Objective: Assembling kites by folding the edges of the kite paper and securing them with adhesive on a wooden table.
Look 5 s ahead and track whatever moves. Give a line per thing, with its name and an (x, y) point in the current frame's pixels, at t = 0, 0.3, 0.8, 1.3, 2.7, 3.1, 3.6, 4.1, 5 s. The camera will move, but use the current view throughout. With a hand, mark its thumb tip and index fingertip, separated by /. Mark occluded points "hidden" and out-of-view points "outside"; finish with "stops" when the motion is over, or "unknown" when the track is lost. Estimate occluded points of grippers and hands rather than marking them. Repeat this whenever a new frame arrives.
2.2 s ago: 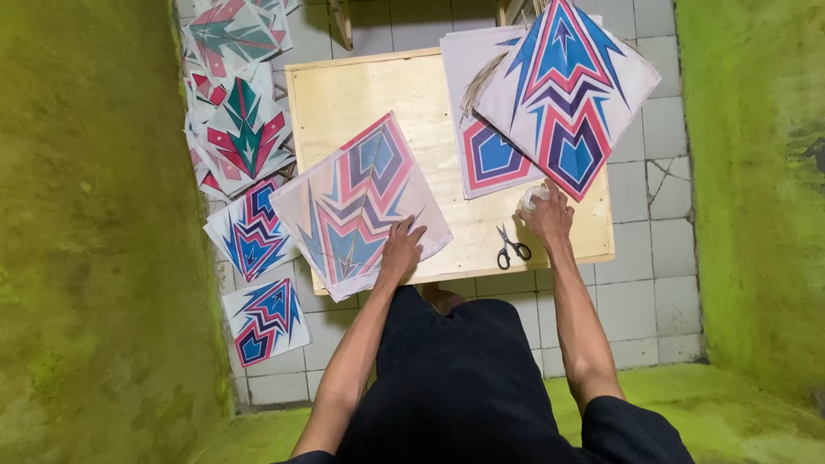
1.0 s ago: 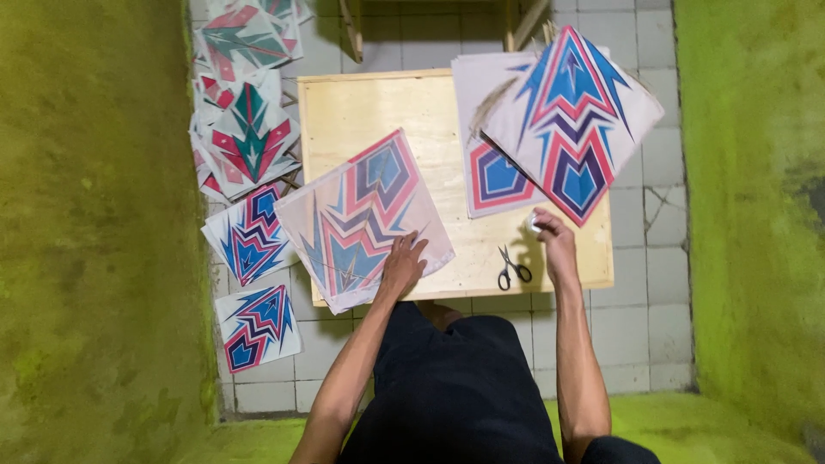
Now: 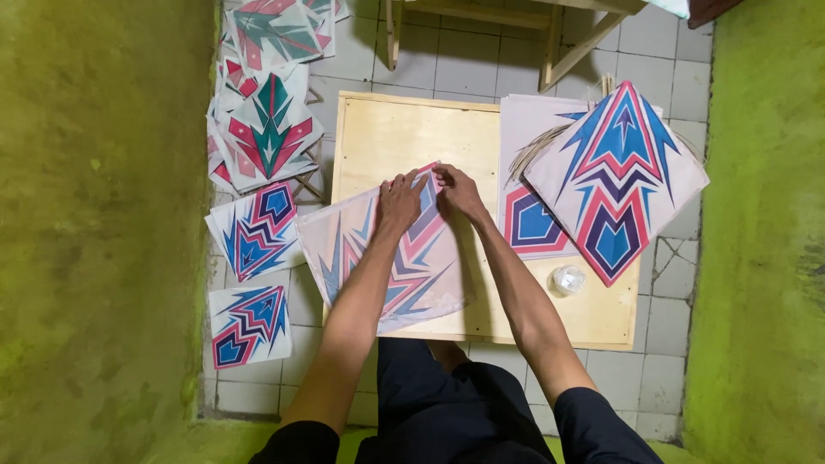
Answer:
right hand: (445, 188)/(432, 167) (437, 181)/(427, 163) (443, 184)/(431, 174) (443, 180)/(430, 166) (440, 182)/(431, 175) (441, 180)/(431, 171) (439, 182)/(426, 169) (442, 180)/(427, 174) (527, 251)/(525, 242)

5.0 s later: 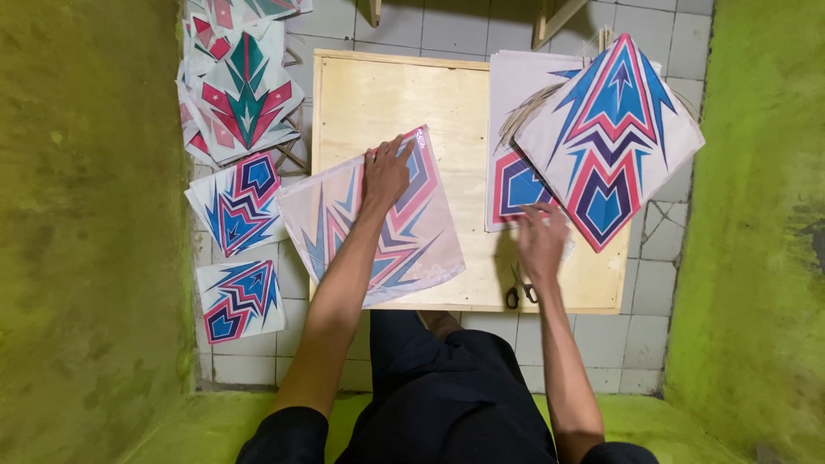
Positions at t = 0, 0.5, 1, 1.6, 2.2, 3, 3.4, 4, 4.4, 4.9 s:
left hand: (403, 171)/(412, 144) (400, 205)/(409, 183) (399, 204)/(409, 182) (398, 204)/(410, 181) (398, 205)/(408, 182) (398, 206)/(408, 182) (398, 205)/(409, 181) (402, 180)/(412, 155) (401, 179)/(411, 158) (395, 179)/(410, 157)
right hand: (521, 218)/(519, 208) (549, 264)/(559, 250) (540, 257)/(553, 253) (543, 260)/(561, 254) (545, 258)/(556, 256) (488, 233)/(484, 217) (444, 184)/(429, 157) (445, 172)/(423, 155) (439, 175)/(425, 154) (436, 170)/(425, 161)

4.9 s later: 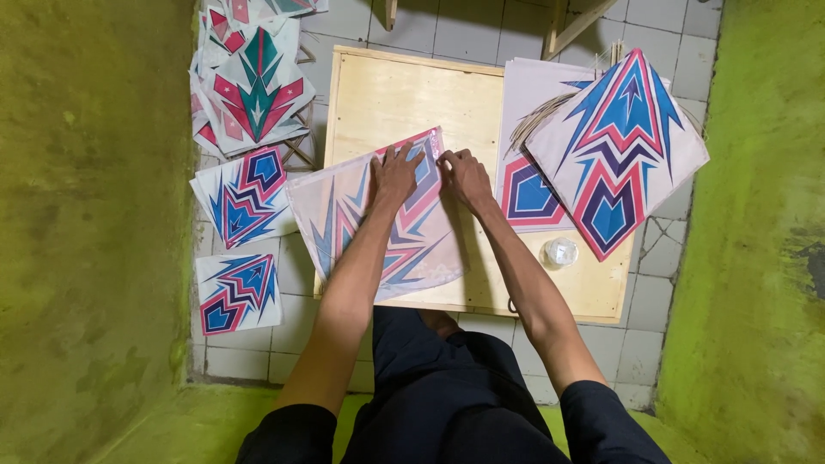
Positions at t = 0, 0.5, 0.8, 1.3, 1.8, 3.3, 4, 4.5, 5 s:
translucent kite with blue and pink pattern: (378, 217) (378, 216) (378, 216) (379, 218) (378, 218) (377, 217) (380, 222) (389, 233) (391, 237)
left hand: (408, 177)/(423, 157) (407, 177)/(422, 158) (408, 177)/(423, 159) (410, 178)/(423, 160) (411, 177)/(424, 158) (405, 175)/(421, 158) (412, 178)/(421, 155) (415, 236)/(424, 231) (437, 285)/(439, 286)
right hand: (449, 171)/(439, 161) (449, 171)/(435, 156) (448, 178)/(438, 170) (453, 177)/(438, 158) (453, 197)/(444, 177) (440, 184)/(436, 179) (479, 240)/(466, 229) (581, 281)/(580, 266) (552, 280)/(564, 262)

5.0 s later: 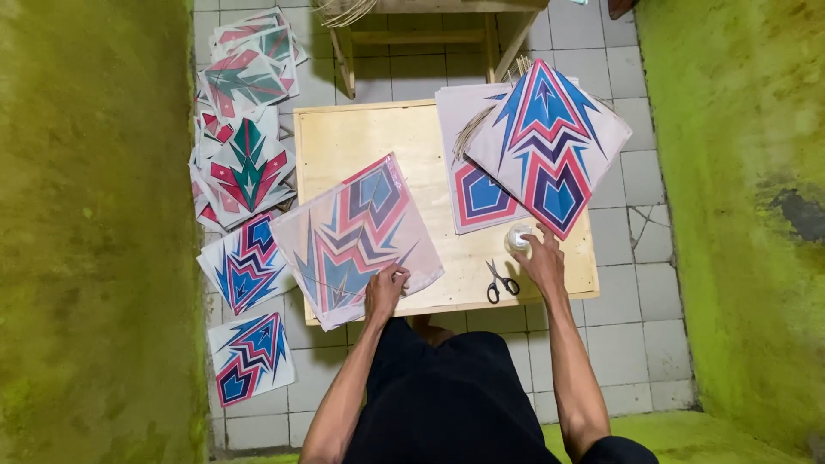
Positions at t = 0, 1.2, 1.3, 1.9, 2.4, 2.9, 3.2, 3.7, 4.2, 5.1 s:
left hand: (407, 277)/(410, 277) (384, 257)/(386, 240) (383, 257)/(385, 240) (382, 256)/(385, 239) (383, 256)/(386, 239) (383, 256)/(386, 240) (382, 256)/(385, 241) (383, 256)/(386, 241) (383, 256)/(386, 241) (380, 242)/(381, 220)
right hand: (513, 255)/(521, 238) (509, 250)/(516, 242) (509, 249)/(517, 241) (511, 248)/(517, 241) (502, 246)/(513, 242) (506, 245)/(513, 241) (506, 246)/(513, 241) (507, 247)/(514, 242) (509, 248)/(520, 241) (437, 223)/(427, 211)

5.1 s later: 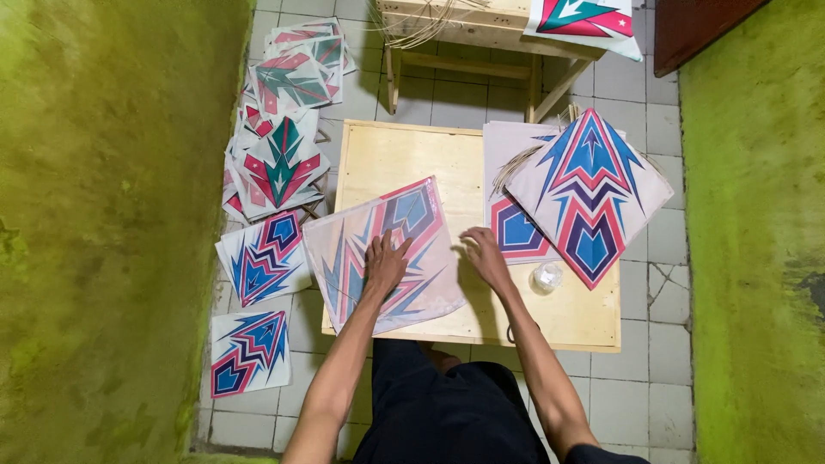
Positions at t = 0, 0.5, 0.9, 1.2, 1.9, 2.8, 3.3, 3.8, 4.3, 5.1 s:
right hand: (467, 251)/(459, 237) (444, 233)/(433, 216) (435, 222)/(431, 217) (441, 232)/(435, 225) (442, 231)/(434, 225) (441, 225)/(434, 213) (459, 248)/(454, 244) (544, 287)/(552, 280) (528, 280)/(539, 275) (531, 280)/(541, 279)

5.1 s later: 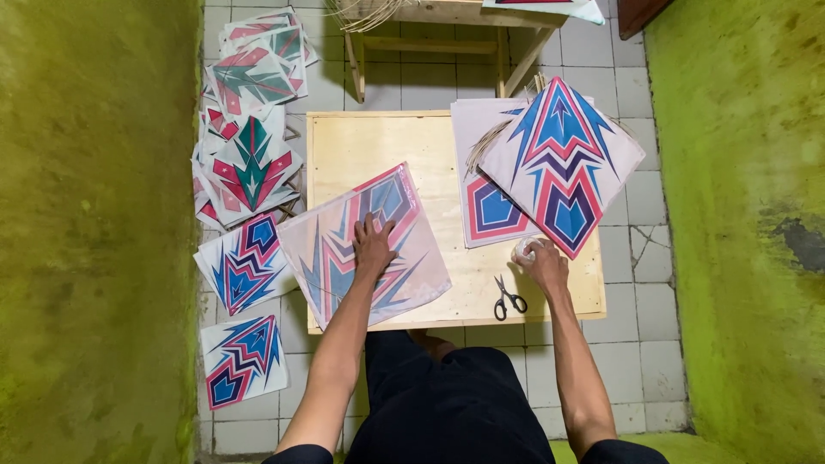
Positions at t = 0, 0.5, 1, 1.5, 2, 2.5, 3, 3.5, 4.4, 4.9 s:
right hand: (514, 257)/(524, 256) (536, 258)/(533, 244) (481, 250)/(474, 240) (454, 246)/(446, 235) (431, 233)/(415, 215) (432, 228)/(416, 223) (434, 228)/(416, 212) (426, 227)/(412, 213) (433, 230)/(418, 213) (432, 229)/(419, 215)

